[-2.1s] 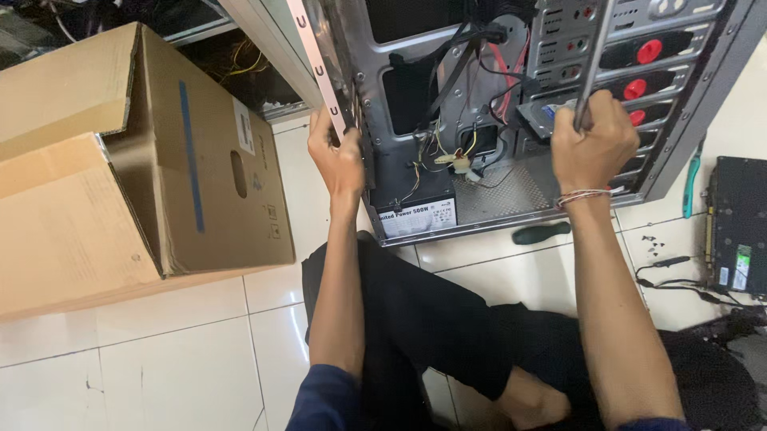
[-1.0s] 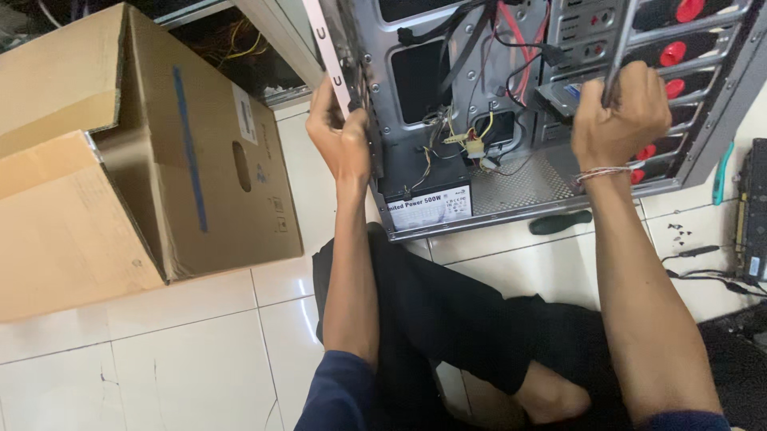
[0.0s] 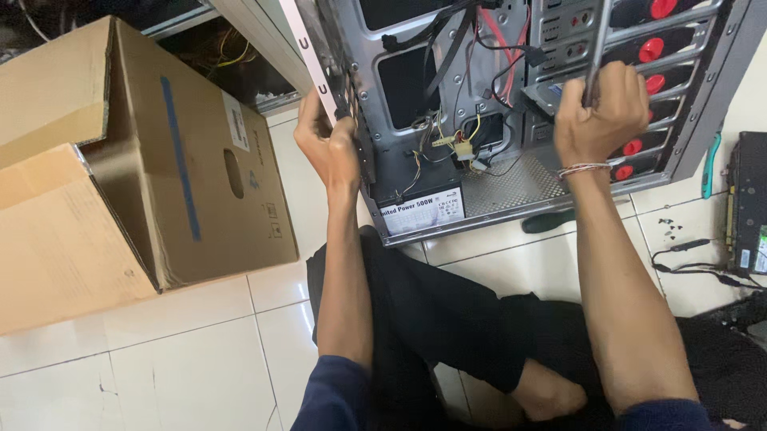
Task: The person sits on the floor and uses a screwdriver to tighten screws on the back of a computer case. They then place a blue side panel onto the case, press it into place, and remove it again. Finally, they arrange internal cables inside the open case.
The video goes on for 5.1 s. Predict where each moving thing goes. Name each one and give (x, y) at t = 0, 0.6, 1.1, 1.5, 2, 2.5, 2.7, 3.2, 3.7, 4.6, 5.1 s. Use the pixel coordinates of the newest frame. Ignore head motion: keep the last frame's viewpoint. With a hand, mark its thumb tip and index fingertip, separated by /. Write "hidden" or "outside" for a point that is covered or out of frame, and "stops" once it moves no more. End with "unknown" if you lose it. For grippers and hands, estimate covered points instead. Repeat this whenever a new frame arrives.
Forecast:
silver and blue computer case: (518, 105) (525, 68) (527, 50) (533, 54) (531, 52) (524, 54) (525, 56) (522, 56) (525, 60) (568, 26) (566, 44)
left hand: (349, 127)/(349, 98) (348, 130)/(349, 90) (346, 121)/(351, 105) (346, 126)/(353, 107) (345, 124)/(350, 115) (349, 129)/(348, 113) (349, 130)/(351, 114) (349, 133)/(350, 114) (353, 133)/(351, 102) (383, 191)/(360, 171) (405, 200)/(382, 189)
right hand: (594, 87)/(600, 102) (590, 87)/(598, 103) (588, 96)/(608, 75) (586, 98)/(607, 76) (584, 97)/(605, 79) (585, 99)/(602, 76) (585, 97)/(598, 77) (586, 101)/(600, 79) (592, 103)/(601, 89) (586, 134)/(607, 124) (584, 132)/(613, 123)

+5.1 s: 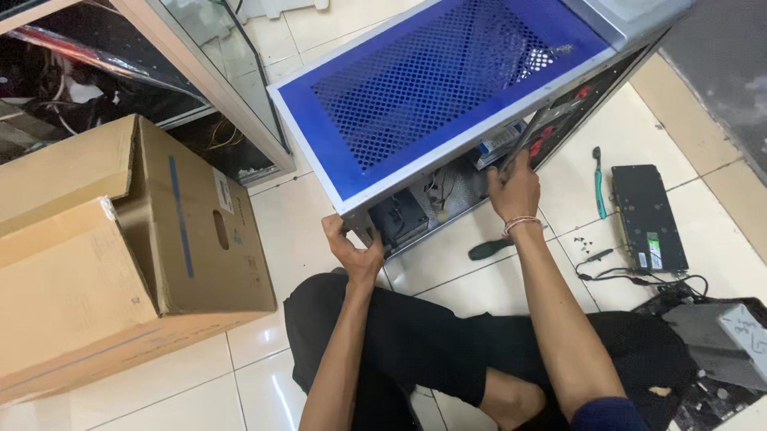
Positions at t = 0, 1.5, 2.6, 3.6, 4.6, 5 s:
silver and blue computer case: (461, 114) (449, 145) (458, 159) (498, 144) (534, 165) (542, 173)
dark green-handled screwdriver: (501, 244) (462, 277) (461, 285) (455, 296) (495, 276) (492, 286)
left hand: (367, 229)/(348, 219) (446, 316)/(438, 299) (426, 301)/(406, 258) (409, 192)/(403, 188) (451, 254)/(438, 249) (455, 273)/(444, 265)
right hand: (492, 171)/(509, 163) (457, 308)/(470, 276) (444, 305)/(446, 297) (451, 304)/(458, 301) (478, 288)/(487, 286) (475, 302)/(474, 304)

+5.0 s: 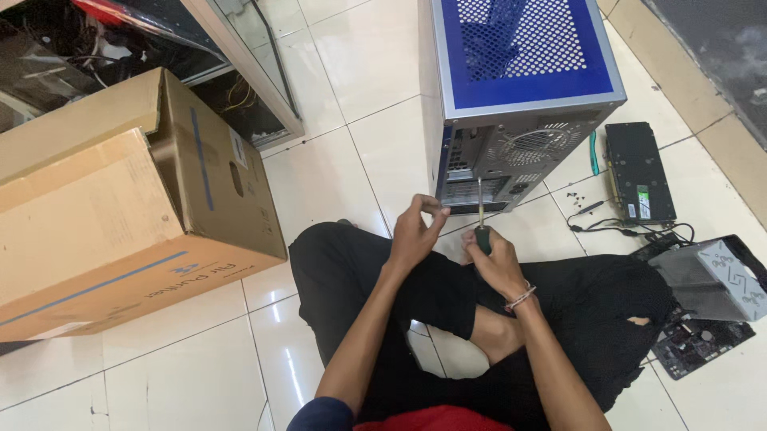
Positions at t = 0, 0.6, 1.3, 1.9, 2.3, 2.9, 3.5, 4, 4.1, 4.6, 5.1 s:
dark green-handled screwdriver: (482, 225) (468, 230) (464, 224) stops
left hand: (447, 210)/(437, 205) (462, 189)/(462, 192) (460, 179)/(460, 183) (464, 175)/(460, 182) (462, 177)/(458, 182) (455, 172)/(462, 181) (453, 175)/(466, 176) (454, 173)/(466, 176) (454, 174)/(467, 177) (453, 173)/(471, 173) (459, 174)/(467, 176)
right hand: (466, 241)/(466, 243) (471, 238)/(456, 252) (470, 225)/(451, 245) (478, 225)/(462, 243) (473, 223)/(458, 242) (462, 226)/(441, 235) (459, 226)/(441, 237) (458, 225)/(442, 235) (460, 225)/(443, 237) (471, 228)/(440, 233) (466, 229)/(445, 230)

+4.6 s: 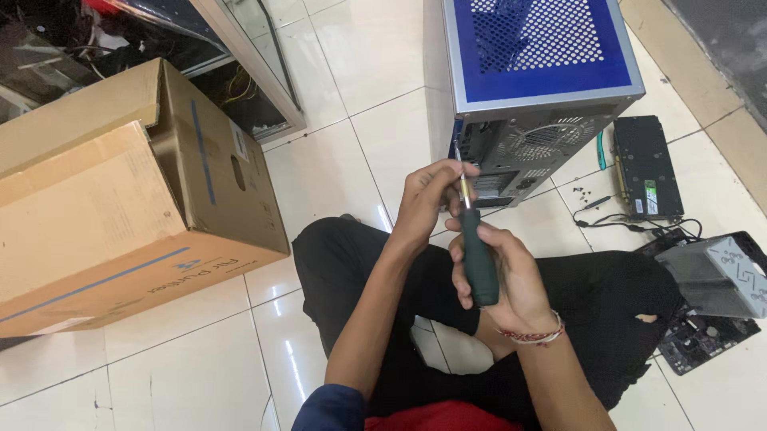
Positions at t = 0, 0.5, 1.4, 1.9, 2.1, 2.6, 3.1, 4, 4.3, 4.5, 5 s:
dark green-handled screwdriver: (471, 220) (472, 220) (475, 221) (465, 221) (460, 221) (464, 221) (444, 222) (461, 223) stops
left hand: (460, 169)/(478, 168) (467, 169)/(475, 171) (470, 183)/(483, 182) (477, 189)/(481, 185) (468, 191)/(488, 177) (471, 196)/(467, 183) (448, 189)/(463, 174) (462, 190)/(476, 174) (462, 191)/(479, 167) (473, 196)/(476, 177) (463, 192)/(482, 168)
right hand: (479, 224)/(447, 229) (474, 225)/(453, 226) (480, 238)/(463, 242) (490, 232)/(452, 244) (471, 253)/(445, 247) (446, 253)/(454, 248) (471, 254)/(447, 254) (483, 251)/(452, 244) (479, 254)/(448, 261) (459, 258)/(453, 262) (474, 259)/(450, 251)

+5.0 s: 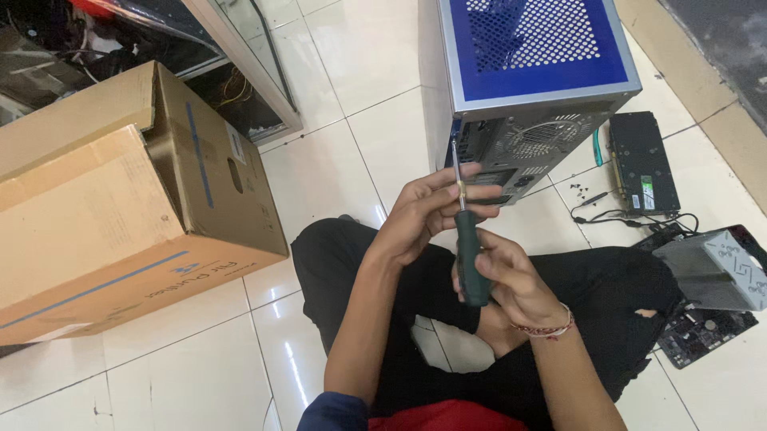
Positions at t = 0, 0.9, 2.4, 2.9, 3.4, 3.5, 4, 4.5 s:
dark green-handled screwdriver: (465, 220) (469, 221) (532, 248) (606, 241) (603, 212) stops
small silver screw: hidden (454, 144) (524, 174) hidden hidden hidden (576, 191) (583, 189)
left hand: (465, 191)/(484, 167) (453, 163)/(467, 153) (518, 172)/(529, 172) (617, 171)/(614, 168) (586, 203)/(577, 201) (583, 204)/(577, 200) (571, 198)/(572, 188) (572, 188)/(575, 197)
right hand: (477, 258)/(453, 251) (462, 243)/(452, 269) (512, 266)/(512, 288) (586, 240)/(579, 258) (596, 201)/(590, 213) (601, 201)/(595, 212) (599, 201)/(590, 210) (597, 202)/(587, 211)

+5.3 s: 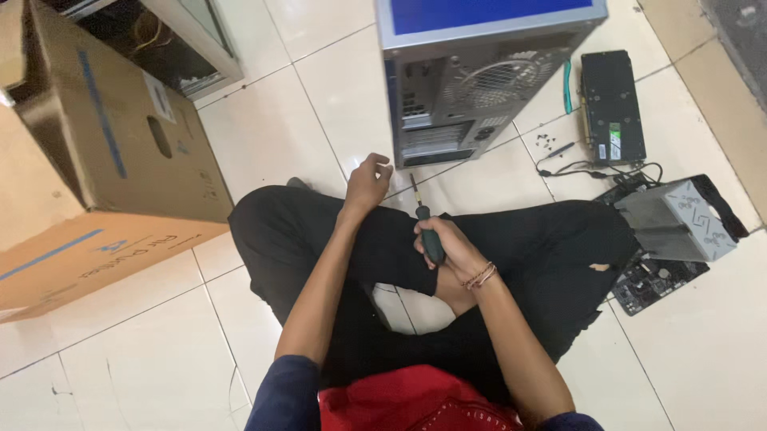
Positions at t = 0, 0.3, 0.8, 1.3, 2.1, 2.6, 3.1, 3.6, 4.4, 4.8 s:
silver and blue computer case: (479, 74) (480, 75) (451, 23) stops
dark green-handled screwdriver: (423, 215) (421, 209) (418, 181) stops
left hand: (387, 166)/(385, 161) (397, 155)/(394, 159) (413, 144)/(417, 144) (414, 144)/(412, 136) (421, 142)/(411, 136) (418, 142)/(412, 135) (414, 142)/(412, 135) stops
right hand: (418, 221)/(417, 232) (413, 217)/(413, 227) (408, 192)/(407, 192) (407, 191)/(404, 188) (426, 187)/(413, 188) (419, 187)/(413, 186) (412, 187)/(415, 187) stops

